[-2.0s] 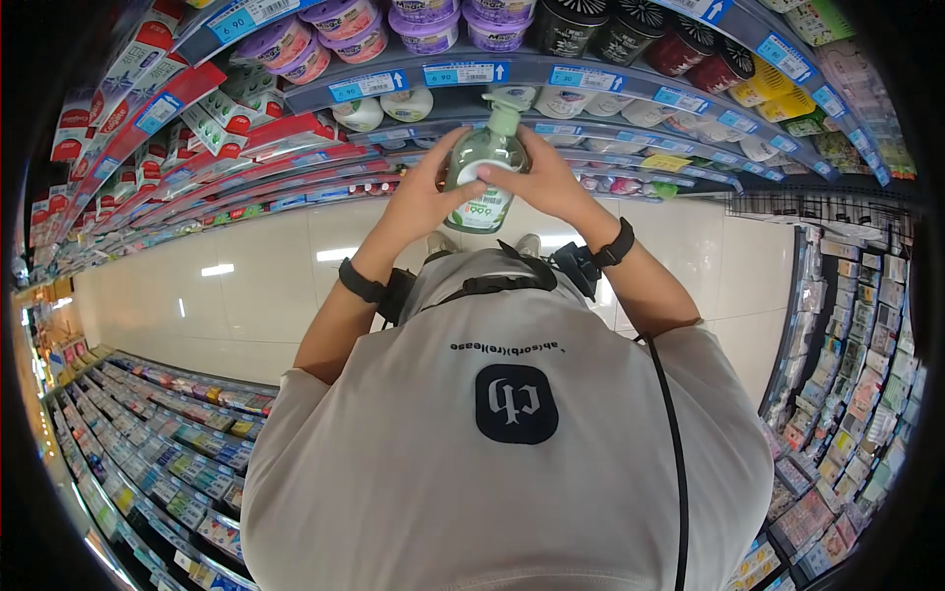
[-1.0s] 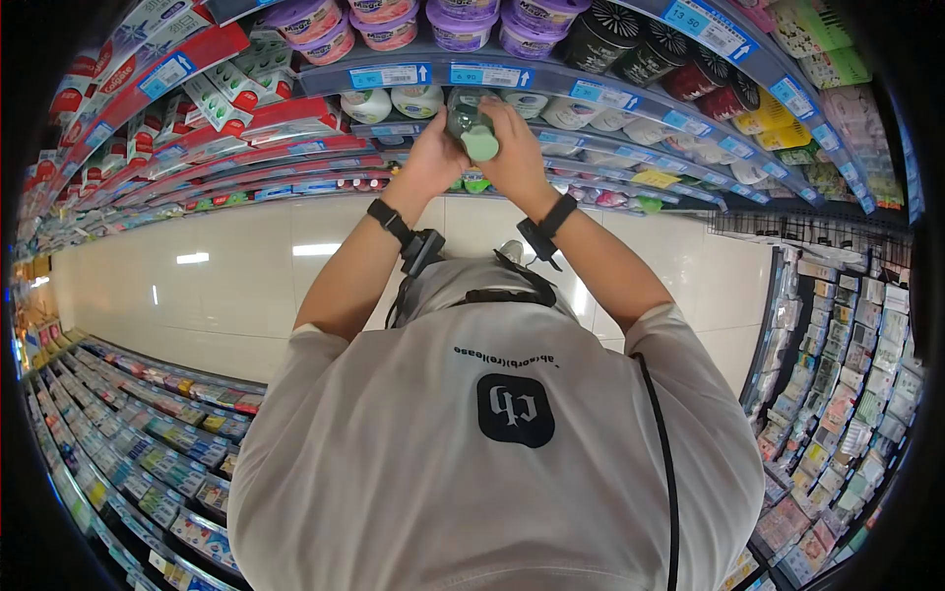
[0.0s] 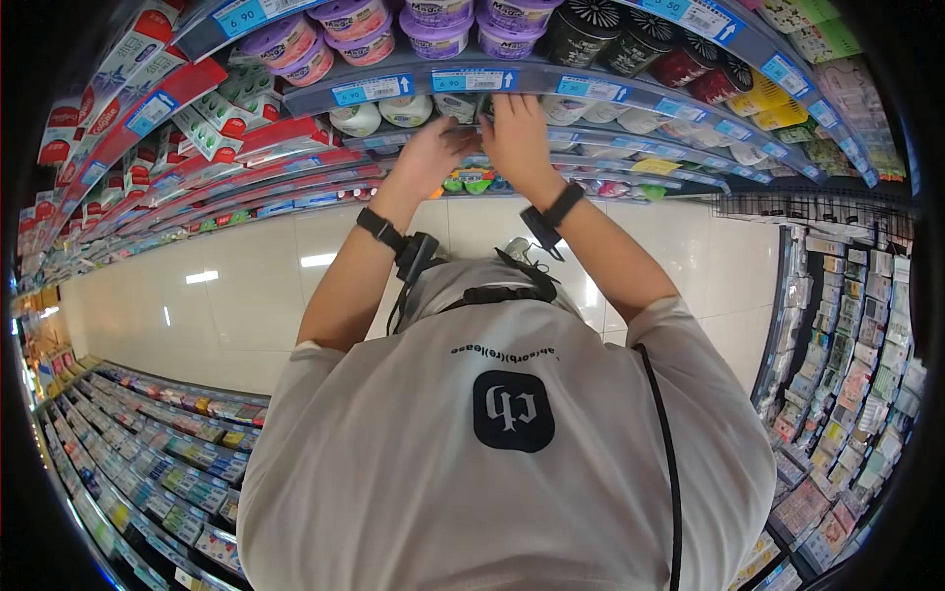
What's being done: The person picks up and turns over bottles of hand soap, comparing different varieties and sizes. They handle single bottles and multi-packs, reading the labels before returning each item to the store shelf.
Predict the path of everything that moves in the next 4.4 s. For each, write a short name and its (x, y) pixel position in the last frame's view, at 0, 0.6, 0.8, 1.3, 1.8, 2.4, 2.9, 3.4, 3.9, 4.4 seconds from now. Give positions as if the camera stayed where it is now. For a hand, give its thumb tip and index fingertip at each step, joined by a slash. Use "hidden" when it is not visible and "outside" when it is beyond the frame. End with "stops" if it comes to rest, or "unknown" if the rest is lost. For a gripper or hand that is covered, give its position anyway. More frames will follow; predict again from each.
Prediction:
clear green pump soap bottle: (489, 108) (522, 112) (519, 114) (521, 115) (534, 129) (599, 169) (573, 197) (578, 174) (577, 175) (556, 184)
left hand: (448, 117)/(468, 120) (497, 119)/(508, 117) (490, 113)/(504, 114) (483, 104)/(505, 110) (483, 113)/(505, 116) (521, 180)/(519, 132) (531, 216)/(527, 186) (505, 151)/(523, 147) (486, 153)/(525, 180) (494, 189)/(495, 178)
right hand: (486, 119)/(495, 93) (508, 104)/(521, 100) (506, 106)/(525, 96) (505, 110)/(531, 100) (526, 146)/(536, 113) (550, 190)/(584, 147) (552, 159)/(547, 153) (527, 177)/(563, 135) (526, 173)/(554, 130) (561, 166)/(549, 123)

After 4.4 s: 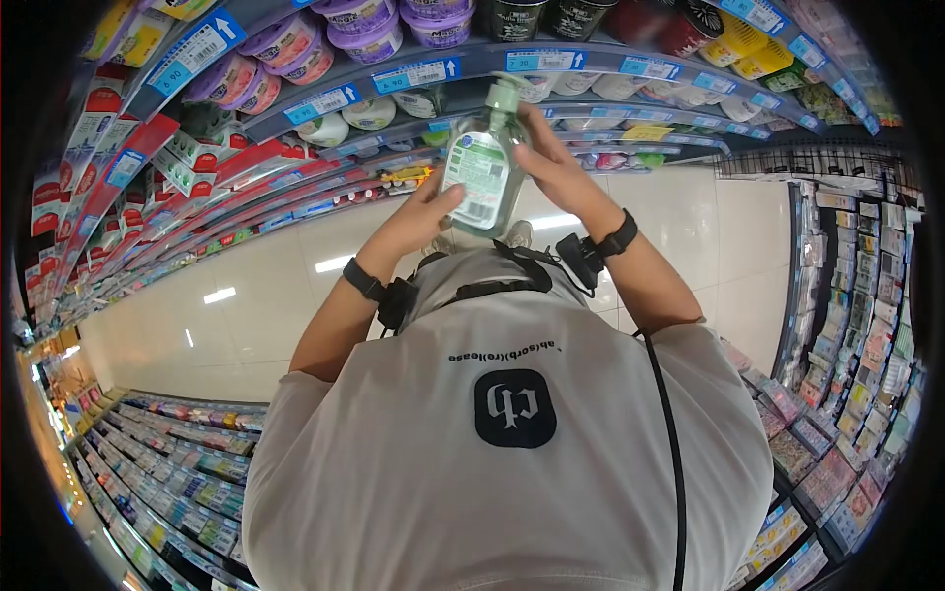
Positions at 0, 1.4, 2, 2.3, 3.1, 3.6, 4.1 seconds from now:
clear green pump soap bottle: (483, 171) (473, 100) (470, 101) (469, 98) (469, 100) (468, 98) (492, 91)
white soap bottle with blue pump: (533, 86) (533, 86) (533, 86) (533, 86) (533, 86) (533, 86) (563, 87)
left hand: (456, 181)/(462, 168) (456, 104)/(469, 92) (451, 103)/(469, 99) (452, 101)/(468, 98) (456, 90)/(471, 92) (462, 100)/(475, 101) (515, 115)/(509, 106)
right hand: (509, 148)/(499, 104) (472, 115)/(486, 79) (471, 115)/(483, 85) (471, 113)/(482, 81) (474, 95)/(491, 68) (480, 104)/(495, 77) (546, 82)/(561, 79)

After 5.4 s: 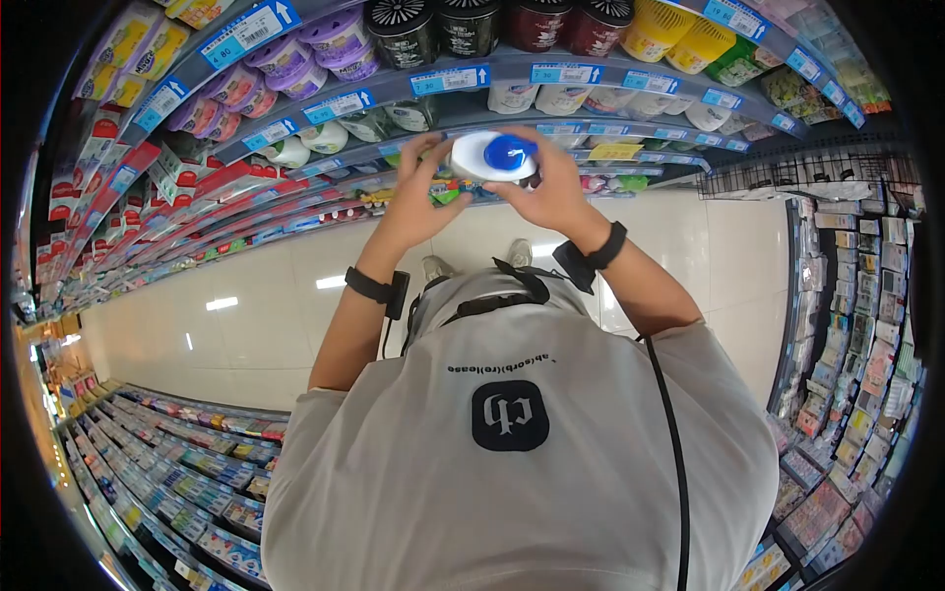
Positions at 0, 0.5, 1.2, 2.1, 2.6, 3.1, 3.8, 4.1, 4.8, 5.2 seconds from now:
white soap bottle with blue pump: (489, 157) (473, 203) (494, 183) (491, 178) (472, 181) (467, 186) (452, 194) (452, 203) (450, 212) (451, 213)
left hand: (463, 189)/(447, 136) (480, 205)/(474, 181) (457, 189)/(458, 161) (473, 196)/(468, 165) (473, 183)/(457, 156) (452, 179)/(448, 158) (454, 178)/(449, 171) (455, 189)/(451, 180) (454, 200)/(450, 190) (454, 200)/(448, 190)
right hand: (497, 179)/(504, 131) (496, 159)/(488, 163) (479, 182)/(473, 168) (470, 178)/(487, 149) (500, 160)/(473, 162) (490, 164)/(479, 159) (518, 113)/(538, 81) (516, 103)/(532, 81) (512, 111)/(532, 93) (521, 131)/(529, 96)

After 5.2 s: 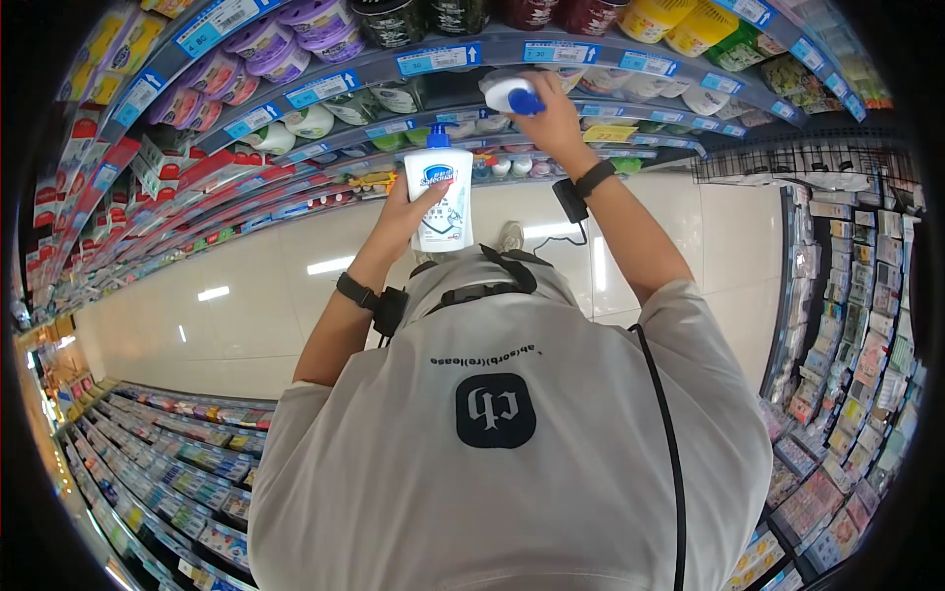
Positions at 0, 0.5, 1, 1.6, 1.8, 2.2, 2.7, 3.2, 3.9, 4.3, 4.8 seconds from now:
white soap bottle with blue pump: (440, 197) (439, 195) (436, 190) (439, 190) (436, 189) (432, 189) (421, 182) (418, 182) (424, 180) (419, 175) (429, 171)
white soap bottle with blue pump: (508, 93) (509, 108) (530, 190) (513, 191) (511, 192) (510, 187) (521, 171) (507, 183) (499, 176) (510, 171) (482, 174)
left hand: (443, 183)/(437, 173) (442, 183)/(437, 171) (440, 178)/(434, 169) (440, 174)/(436, 164) (436, 174)/(434, 165) (430, 173)/(431, 164) (413, 164)/(417, 160) (409, 167)/(415, 160) (390, 144)/(430, 151) (385, 152)/(428, 158) (394, 139)/(451, 141)
right hand: (513, 111)/(522, 76) (524, 127)/(519, 89) (523, 161)/(529, 137) (521, 163)/(500, 162) (514, 176)/(501, 170) (543, 149)/(492, 160) (540, 144)/(494, 157) (490, 173)/(511, 140) (519, 147)/(495, 142) (523, 145)/(494, 151) (481, 160)/(483, 141)

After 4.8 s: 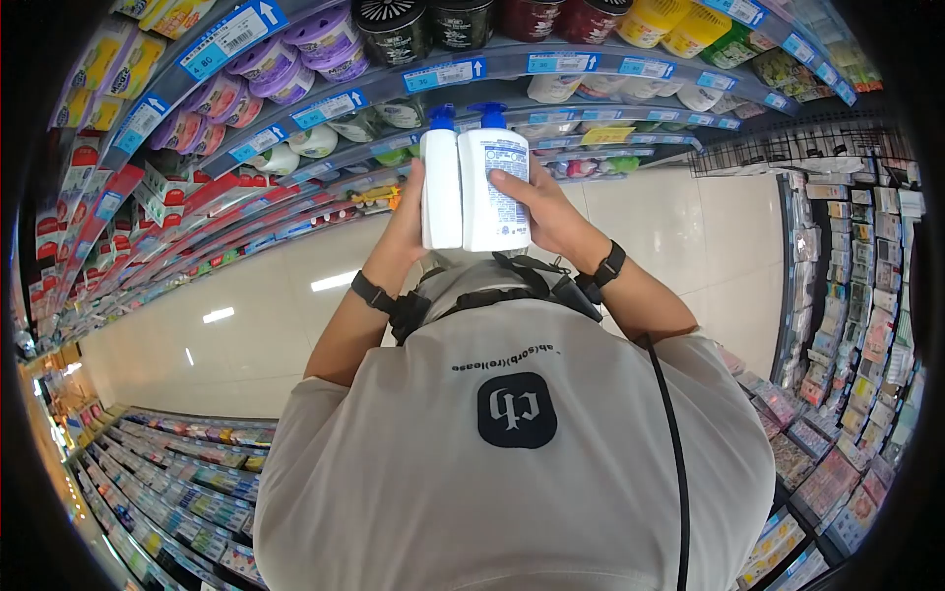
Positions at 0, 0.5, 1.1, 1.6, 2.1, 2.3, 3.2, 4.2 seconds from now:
white soap bottle with blue pump: (442, 186) (432, 192) (432, 197) (425, 192) (416, 197) (418, 197) (438, 200) (479, 121)
white soap bottle with blue pump: (496, 188) (497, 184) (509, 188) (520, 187) (526, 188) (523, 194) (509, 194) (532, 138)
left hand: (406, 157)/(460, 155) (403, 164)/(446, 163) (404, 169)/(438, 169) (380, 165)/(439, 166) (356, 174)/(441, 164) (365, 173)/(441, 166) (428, 186)/(436, 179) (460, 132)/(478, 102)
right hand: (495, 174)/(493, 154) (493, 170)/(500, 148) (504, 175)/(509, 155) (554, 146)/(491, 159) (550, 146)/(493, 168) (547, 145)/(490, 167) (506, 193)/(509, 162) (543, 160)/(546, 122)

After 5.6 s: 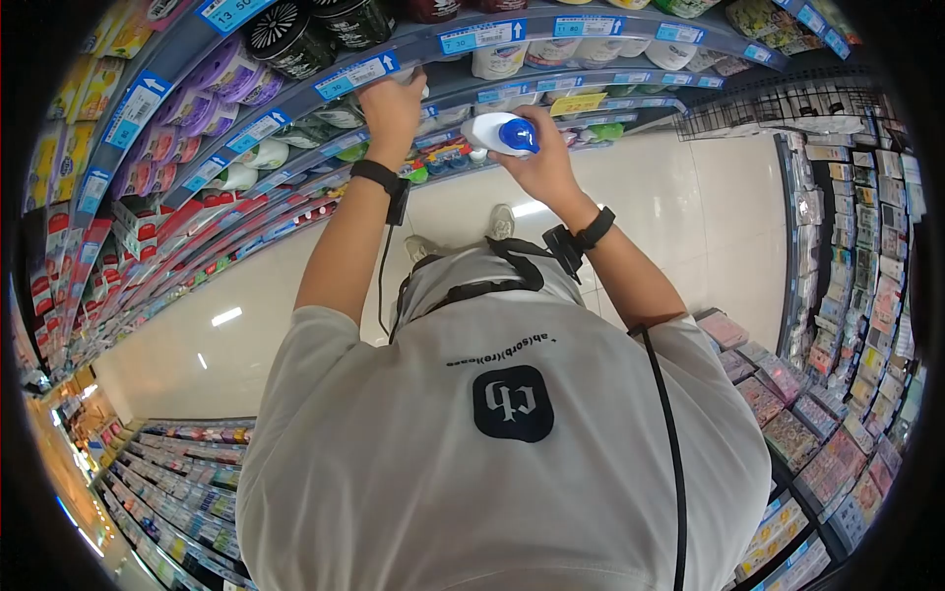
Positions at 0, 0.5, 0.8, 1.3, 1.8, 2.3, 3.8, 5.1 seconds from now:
white soap bottle with blue pump: (499, 134) (492, 125) (481, 119) (448, 88) (441, 76) (442, 76) (447, 70) (447, 70)
white soap bottle with blue pump: (499, 61) (499, 61) (499, 61) (499, 61) (499, 61) (499, 61) (499, 61) (500, 82)
left hand: (428, 69)/(394, 61) (421, 78)/(385, 66) (466, 161)/(441, 101) (468, 103)/(424, 74) (468, 88)/(417, 71) (476, 83)/(424, 65) (483, 163)/(472, 137) (532, 100)/(479, 72)
right hand: (495, 155)/(515, 114) (487, 148)/(506, 105) (476, 142)/(497, 97) (454, 103)/(464, 66) (440, 81)/(458, 59) (451, 71)/(457, 70) (536, 83)/(544, 45) (529, 98)/(518, 59)

